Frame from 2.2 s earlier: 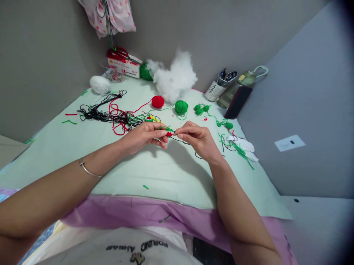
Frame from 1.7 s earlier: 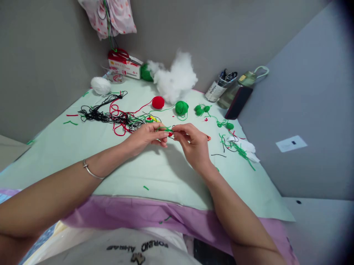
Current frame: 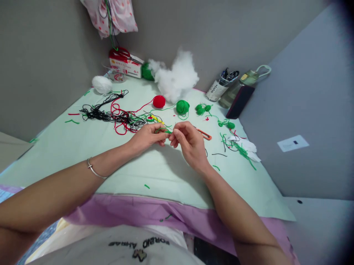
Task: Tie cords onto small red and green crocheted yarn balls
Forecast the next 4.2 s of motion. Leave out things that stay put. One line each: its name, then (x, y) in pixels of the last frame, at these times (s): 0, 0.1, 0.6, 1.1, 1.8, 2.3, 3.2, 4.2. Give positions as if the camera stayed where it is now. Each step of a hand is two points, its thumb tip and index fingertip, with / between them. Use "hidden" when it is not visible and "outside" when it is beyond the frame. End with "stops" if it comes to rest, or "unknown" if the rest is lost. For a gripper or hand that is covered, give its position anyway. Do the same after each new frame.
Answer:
black cord: (171, 135) (171, 136) (173, 137) (171, 136) (170, 135) (174, 145) hidden hidden
left hand: (171, 136)/(166, 137) (170, 134)/(164, 135) (169, 130)/(163, 127) (170, 132)/(163, 127) (171, 133)/(162, 130) (167, 133)/(163, 132) (172, 133)/(164, 130) (168, 139)/(163, 140)
right hand: (174, 130)/(173, 133) (177, 129)/(177, 132) (177, 132)/(175, 135) (176, 135)/(173, 139) (175, 137)/(173, 141) (170, 136)/(171, 139) (172, 133)/(174, 131) (171, 138)/(166, 139)

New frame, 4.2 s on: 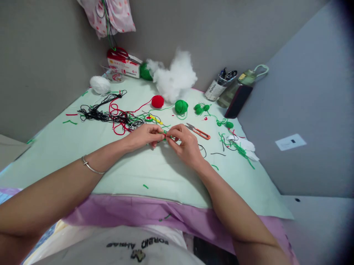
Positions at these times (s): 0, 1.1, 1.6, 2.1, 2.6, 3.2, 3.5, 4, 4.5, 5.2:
small red and green crocheted piece: (165, 136) (163, 126) (166, 129) (168, 132) (169, 133) (166, 135) (166, 137) (164, 137) (166, 139) (167, 130)
left hand: (166, 139)/(162, 140) (166, 129)/(160, 127) (168, 131)/(163, 130) (168, 132)/(165, 132) (169, 134)/(165, 134) (170, 135)/(164, 135) (170, 139)/(165, 139) (167, 140)/(164, 139) (169, 141)/(164, 140) (168, 131)/(163, 132)
right hand: (169, 138)/(165, 139) (179, 128)/(177, 130) (179, 130)/(174, 135) (179, 131)/(174, 134) (175, 133)/(176, 135) (172, 135)/(168, 137) (171, 136)/(168, 140) (169, 137)/(165, 141) (170, 136)/(168, 138) (180, 129)/(179, 127)

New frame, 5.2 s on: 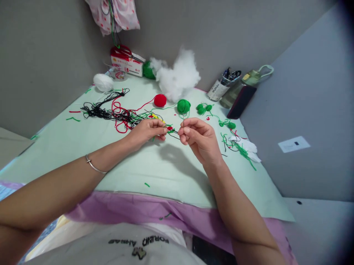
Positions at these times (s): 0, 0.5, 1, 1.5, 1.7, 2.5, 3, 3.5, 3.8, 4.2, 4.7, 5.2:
small red and green crocheted piece: (169, 129) (168, 122) (169, 124) (167, 123) (168, 123) (165, 124) (165, 125) (169, 129) (172, 133) (173, 134) (174, 140) (172, 135)
black cord: (175, 134) (173, 134) (172, 133) (172, 132) (173, 132) (172, 131) (171, 132) (175, 135) (177, 140) (178, 138) (179, 142) (179, 135)
left hand: (170, 130)/(165, 131) (169, 127)/(165, 123) (167, 124)/(166, 122) (165, 128)/(167, 120) (166, 127)/(165, 121) (169, 128)/(165, 124) (169, 130)/(163, 126) (171, 132)/(170, 131) (174, 136)/(172, 133) (174, 139)/(171, 136) (176, 143)/(174, 141) (175, 137)/(173, 132)
right hand: (183, 128)/(182, 126) (179, 130)/(173, 131) (178, 131)/(172, 133) (179, 131)/(174, 132) (180, 131)/(174, 132) (179, 131)/(174, 133) (179, 132)/(174, 135) (178, 126)/(176, 129) (176, 131)/(175, 135) (180, 125)/(182, 129) (179, 123)/(184, 129) (185, 121)/(189, 129)

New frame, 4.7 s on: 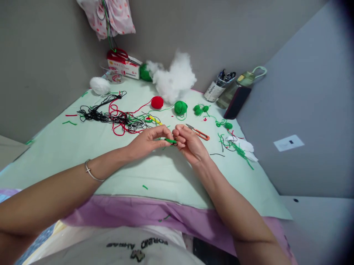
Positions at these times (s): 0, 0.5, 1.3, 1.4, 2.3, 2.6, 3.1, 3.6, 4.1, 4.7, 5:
small red and green crocheted piece: (171, 141) (168, 136) (162, 125) (163, 126) (166, 129) (167, 132) (170, 135) (167, 134) (169, 133) stops
black cord: (175, 144) (176, 136) (171, 128) (171, 130) (173, 135) (173, 136) (177, 139) hidden hidden (178, 139) (176, 139)
left hand: (172, 144)/(170, 142) (171, 138)/(170, 133) (161, 123)/(161, 127) (162, 124)/(162, 128) (167, 128)/(166, 131) (168, 130)/(167, 135) (169, 134)/(170, 138) (170, 132)/(166, 137) (171, 139)/(164, 140) (170, 134)/(167, 135) (169, 132)/(166, 133)
right hand: (176, 125)/(180, 130) (181, 123)/(186, 130) (178, 128)/(177, 129) (176, 130)/(174, 131) (179, 134)/(173, 135) (178, 134)/(173, 134) (177, 134)/(173, 135) (171, 137)/(167, 135) (170, 138)/(164, 141) (179, 127)/(177, 131) (179, 128)/(175, 131)

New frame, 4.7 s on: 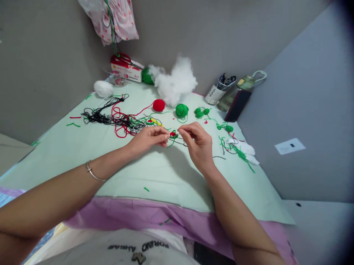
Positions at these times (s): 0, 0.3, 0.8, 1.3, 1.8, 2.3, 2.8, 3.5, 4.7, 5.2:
small red and green crocheted piece: (173, 135) (171, 133) (168, 132) (167, 133) (169, 134) (170, 134) (169, 135) (172, 148) (167, 133) (165, 132)
orange thread snips: (199, 135) (199, 135) (199, 135) (199, 135) (199, 135) (199, 135) (199, 135) hidden (189, 131) (179, 130)
black cord: (179, 142) (178, 141) (174, 140) (173, 139) (175, 141) (176, 142) (177, 141) (178, 140) (176, 137) (171, 134)
left hand: (171, 136)/(169, 137) (170, 135)/(167, 136) (169, 131)/(163, 133) (167, 130)/(162, 133) (168, 132)/(164, 134) (169, 132)/(167, 134) (169, 134)/(166, 133) (175, 149)/(170, 148) (169, 133)/(166, 130) (167, 132)/(165, 129)
right hand: (180, 130)/(178, 133) (181, 131)/(177, 133) (178, 134)/(174, 136) (176, 136)/(172, 136) (176, 135)/(173, 136) (174, 134)/(174, 136) (174, 138)/(172, 130) (184, 130)/(183, 132) (192, 129)/(189, 127) (177, 131)/(175, 133)

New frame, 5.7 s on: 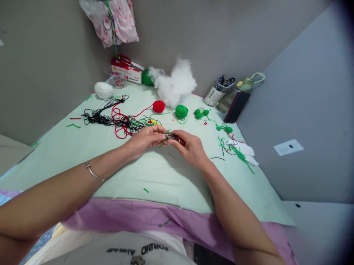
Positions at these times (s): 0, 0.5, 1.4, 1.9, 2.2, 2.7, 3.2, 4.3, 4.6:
small red and green crocheted piece: (167, 136) (167, 138) (168, 137) (169, 134) (166, 132) (139, 108) (151, 120) (150, 125) (150, 125)
orange thread snips: (174, 137) (174, 138) (185, 133) (185, 134) (190, 128) (200, 131) (214, 136) stops
black cord: hidden hidden (174, 141) (175, 135) (182, 136) stops
left hand: (169, 137)/(166, 134) (169, 139)/(167, 135) (169, 139)/(168, 136) (170, 139)/(166, 133) (168, 134)/(163, 133) (139, 105)/(140, 104) (154, 116)/(156, 117) (146, 113)/(149, 116) (128, 95)/(132, 98)
right hand: (169, 140)/(168, 137) (169, 141)/(170, 143) (173, 135)/(174, 137) (173, 136)/(174, 137) (183, 130)/(184, 126) (192, 132)/(188, 131) (183, 136)/(180, 137) (241, 112)/(242, 120) (253, 114)/(252, 123)

